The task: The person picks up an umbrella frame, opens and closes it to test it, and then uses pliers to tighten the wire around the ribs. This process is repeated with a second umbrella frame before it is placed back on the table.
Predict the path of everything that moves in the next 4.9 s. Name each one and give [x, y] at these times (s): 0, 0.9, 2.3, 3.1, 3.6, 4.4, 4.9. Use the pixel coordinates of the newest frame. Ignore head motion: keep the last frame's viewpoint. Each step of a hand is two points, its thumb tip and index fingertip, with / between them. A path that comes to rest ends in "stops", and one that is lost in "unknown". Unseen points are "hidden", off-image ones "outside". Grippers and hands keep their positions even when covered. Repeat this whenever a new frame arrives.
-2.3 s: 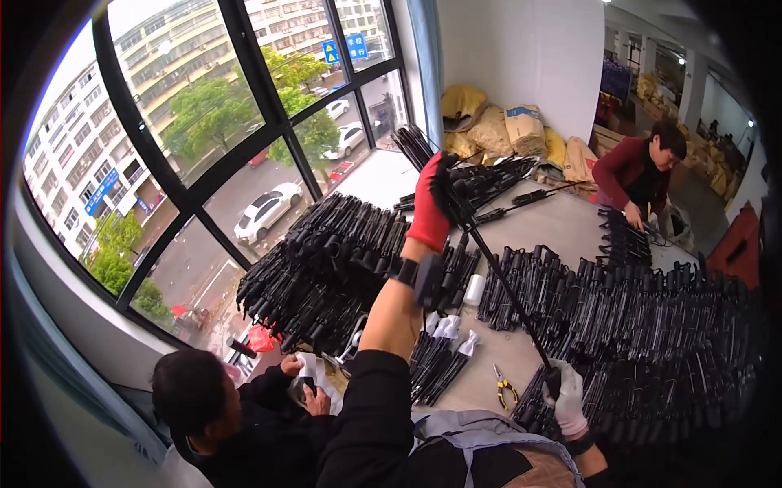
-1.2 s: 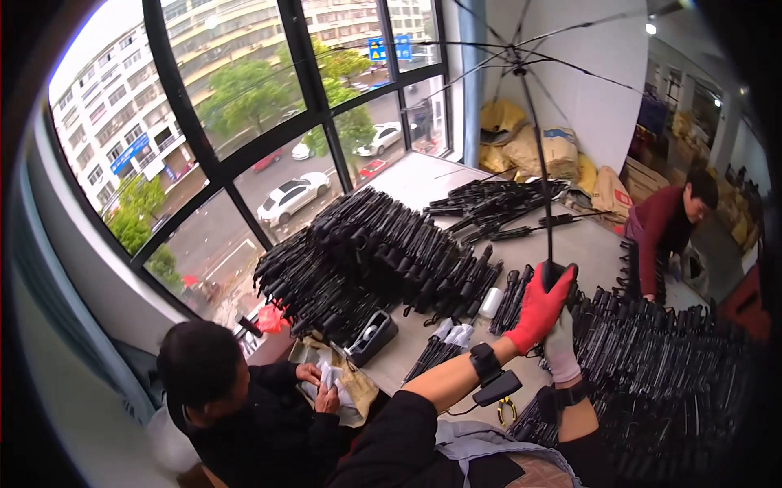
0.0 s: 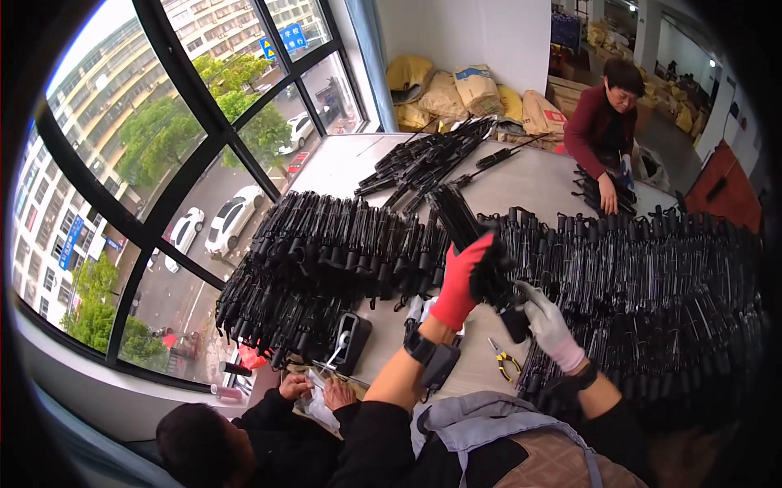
black folding umbrella frame: [481, 259] [467, 300] [467, 388] [476, 395] [476, 392] [466, 340] [461, 340]
yellow-handled pliers: [503, 359] hidden [524, 369] [541, 349] [538, 349] [529, 368] [501, 391]
left hand: [487, 233]/[496, 230] [478, 316]/[473, 301] [486, 395]/[484, 385] [492, 405]/[487, 396] [492, 401]/[487, 393] [474, 334]/[480, 331] [479, 338]/[474, 331]
right hand: [531, 299]/[522, 281] [493, 326]/[485, 321] [532, 388]/[529, 383] [561, 350]/[551, 340] [557, 350]/[552, 341] [521, 382]/[520, 376] [507, 404]/[512, 387]

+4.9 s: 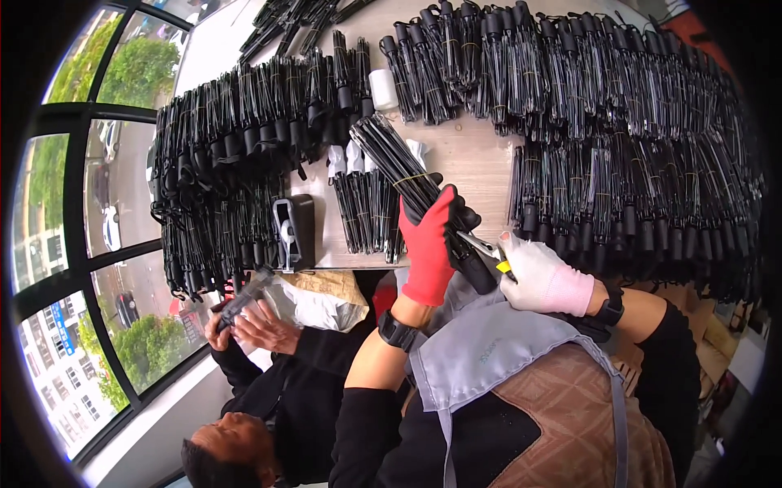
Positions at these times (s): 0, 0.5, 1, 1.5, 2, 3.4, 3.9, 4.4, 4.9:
black folding umbrella frame: [424, 199] [422, 200] [397, 207] [277, 220] hidden hidden hidden hidden hidden
black folding umbrella frame: hidden hidden hidden hidden hidden [429, 173] [456, 106] [405, 58] outside
yellow-handled pliers: [500, 260] [497, 260] [490, 227] [474, 197] stops
left hand: [450, 192]/[439, 180] [450, 191]/[435, 181] [409, 194]/[408, 188] [291, 228]/[287, 227] [252, 209]/[230, 211] [436, 175]/[422, 148] [469, 93]/[500, 75] [428, 39]/[449, 34] outside
right hand: [512, 276]/[511, 248] [511, 276]/[512, 248] [499, 253]/[495, 250] [488, 195]/[491, 185] [535, 92]/[548, 88] [506, 169]/[508, 173] [520, 185]/[496, 191] [497, 163]/[479, 157] [444, 64]/[426, 60]

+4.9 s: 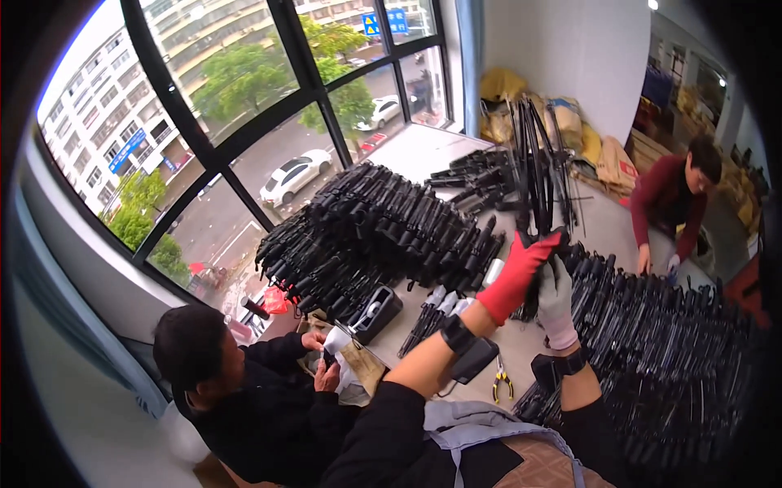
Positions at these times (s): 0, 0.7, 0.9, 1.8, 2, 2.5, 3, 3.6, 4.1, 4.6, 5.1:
black folding umbrella frame: [538, 207] [514, 165] [505, 234] [558, 204] [532, 118] [513, 221] [554, 258] [521, 282] [526, 307] [457, 324] [467, 355]
yellow-handled pliers: [501, 379] [501, 379] [501, 379] [501, 379] [501, 379] [501, 379] [501, 379] [501, 379] [501, 379] [501, 379] [539, 355]
left hand: [551, 221]/[555, 227] [486, 217]/[491, 206] [452, 145]/[484, 147] [565, 229]/[568, 241] [574, 233]/[568, 240] [443, 158]/[477, 160] [547, 209]/[559, 211] [539, 268]/[543, 266] [524, 328]/[527, 310] [467, 312]/[470, 312] [481, 359]/[481, 356]
right hand: [538, 270]/[532, 265] [563, 308]/[553, 310] [575, 373]/[561, 376] [564, 285]/[561, 273] [560, 281]/[557, 270] [583, 383]/[564, 385] [580, 325]/[571, 315] [593, 317]/[586, 300] [546, 308]/[554, 275] [498, 382]/[515, 373] [535, 364]/[537, 358]

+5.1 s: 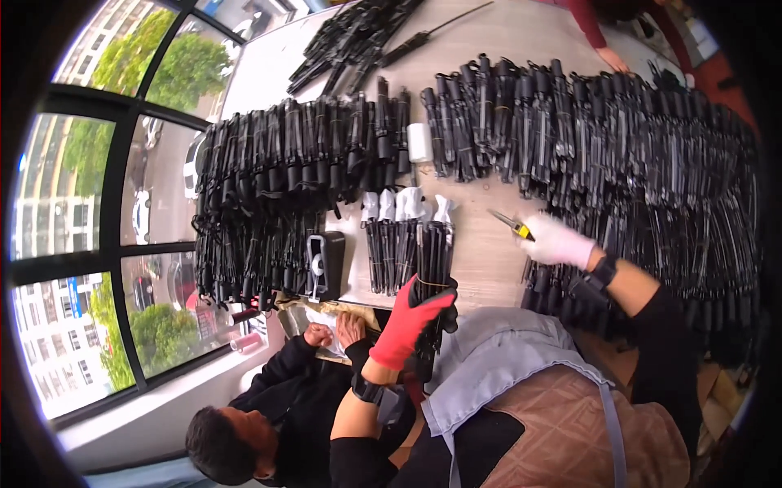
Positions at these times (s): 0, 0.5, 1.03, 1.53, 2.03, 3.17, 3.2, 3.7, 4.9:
black folding umbrella frame: [431, 293] [470, 307] [459, 294] [439, 264] [432, 264] [397, 273] [394, 275] [273, 252] hidden
yellow-handled pliers: [522, 231] [541, 227] [508, 215] [527, 267] [496, 315] [514, 250] [510, 249] [500, 262] [500, 262]
left hand: [449, 292]/[449, 282] [488, 317]/[483, 304] [476, 303]/[471, 294] [448, 257]/[455, 251] [450, 276]/[443, 256] [406, 273]/[400, 259] [400, 271]/[395, 259] [281, 268]/[269, 258] [552, 138]/[535, 122]
right hand: [522, 241]/[521, 231] [556, 222]/[547, 207] [522, 207]/[515, 196] [526, 281]/[521, 270] [507, 327]/[508, 306] [506, 257]/[510, 251] [505, 257]/[511, 250] [534, 241]/[534, 236] [576, 194]/[567, 180]

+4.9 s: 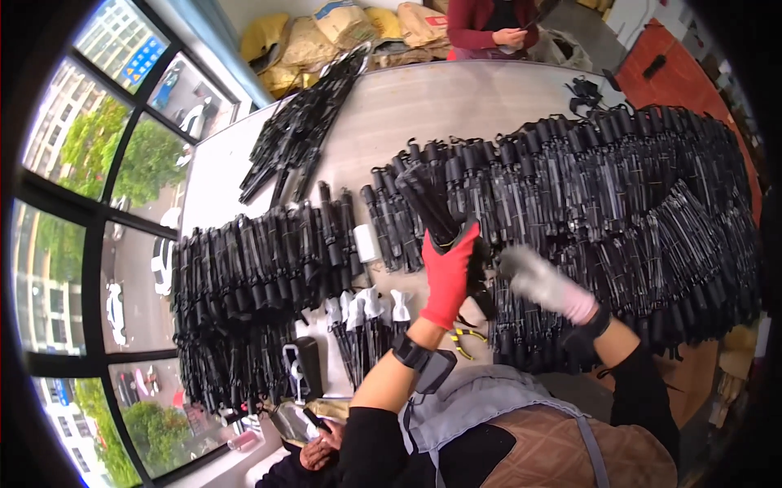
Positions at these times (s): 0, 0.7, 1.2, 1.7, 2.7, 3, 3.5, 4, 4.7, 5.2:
black folding umbrella frame: [445, 232] [402, 311] [416, 305] [429, 322] [356, 307] [330, 237] [192, 189] [275, 366] [357, 289] [198, 122]
left hand: [478, 234]/[462, 219] [417, 301]/[406, 289] [429, 318]/[397, 294] [435, 338]/[431, 322] [364, 299]/[377, 300] [345, 284]/[329, 246] [326, 291]/[346, 283] [144, 340]/[164, 282] [334, 259]/[345, 251] [376, 238]/[382, 237]
right hand: [511, 276]/[502, 261] [433, 300]/[428, 284] [433, 308]/[439, 312] [559, 281]/[551, 299] [419, 348]/[415, 337] [404, 277]/[393, 252] [397, 294]/[384, 270] [495, 369]/[487, 367] [431, 323]/[414, 323] [412, 252]/[399, 228]

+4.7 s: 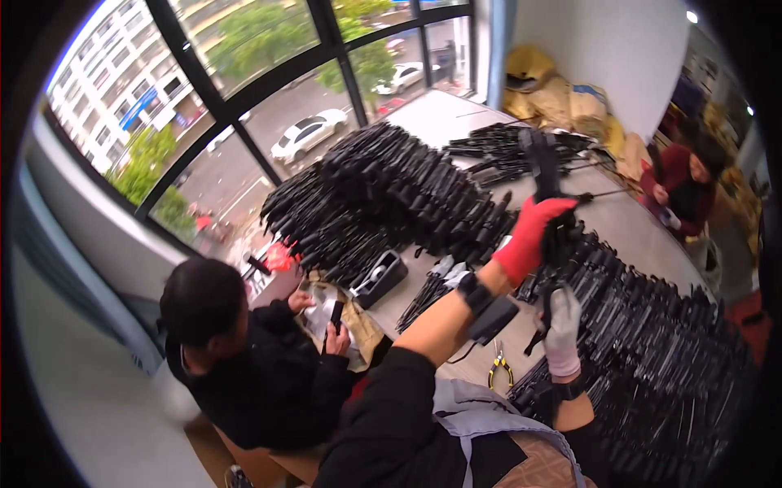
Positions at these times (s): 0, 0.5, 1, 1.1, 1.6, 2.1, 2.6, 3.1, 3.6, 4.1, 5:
black folding umbrella frame: [551, 226] [549, 88] [521, 212] [520, 229] [538, 244] [523, 278] [485, 295] [455, 323] [480, 332] [488, 337] [489, 338]
yellow-handled pliers: [500, 365] [500, 365] [500, 365] [500, 365] [500, 365] [500, 365] [500, 365] [507, 362] [561, 299] [557, 300] [554, 296]
left hand: [570, 194]/[569, 200] [589, 206]/[581, 215] [445, 137]/[476, 152] [475, 137]/[505, 151] [549, 212]/[557, 216] [535, 299]/[533, 282] [503, 294]/[507, 284] [466, 309]/[470, 308] [489, 346]/[494, 325] [498, 353]/[503, 328] [497, 353]/[503, 332]
right hand: [559, 286]/[543, 284] [566, 253]/[566, 237] [575, 376]/[556, 378] [568, 386]/[552, 387] [558, 312]/[556, 297] [577, 283]/[580, 249] [527, 314]/[519, 314] [499, 372]/[504, 371] [569, 313]/[569, 297] [567, 308]/[570, 301] [561, 299]/[562, 293]

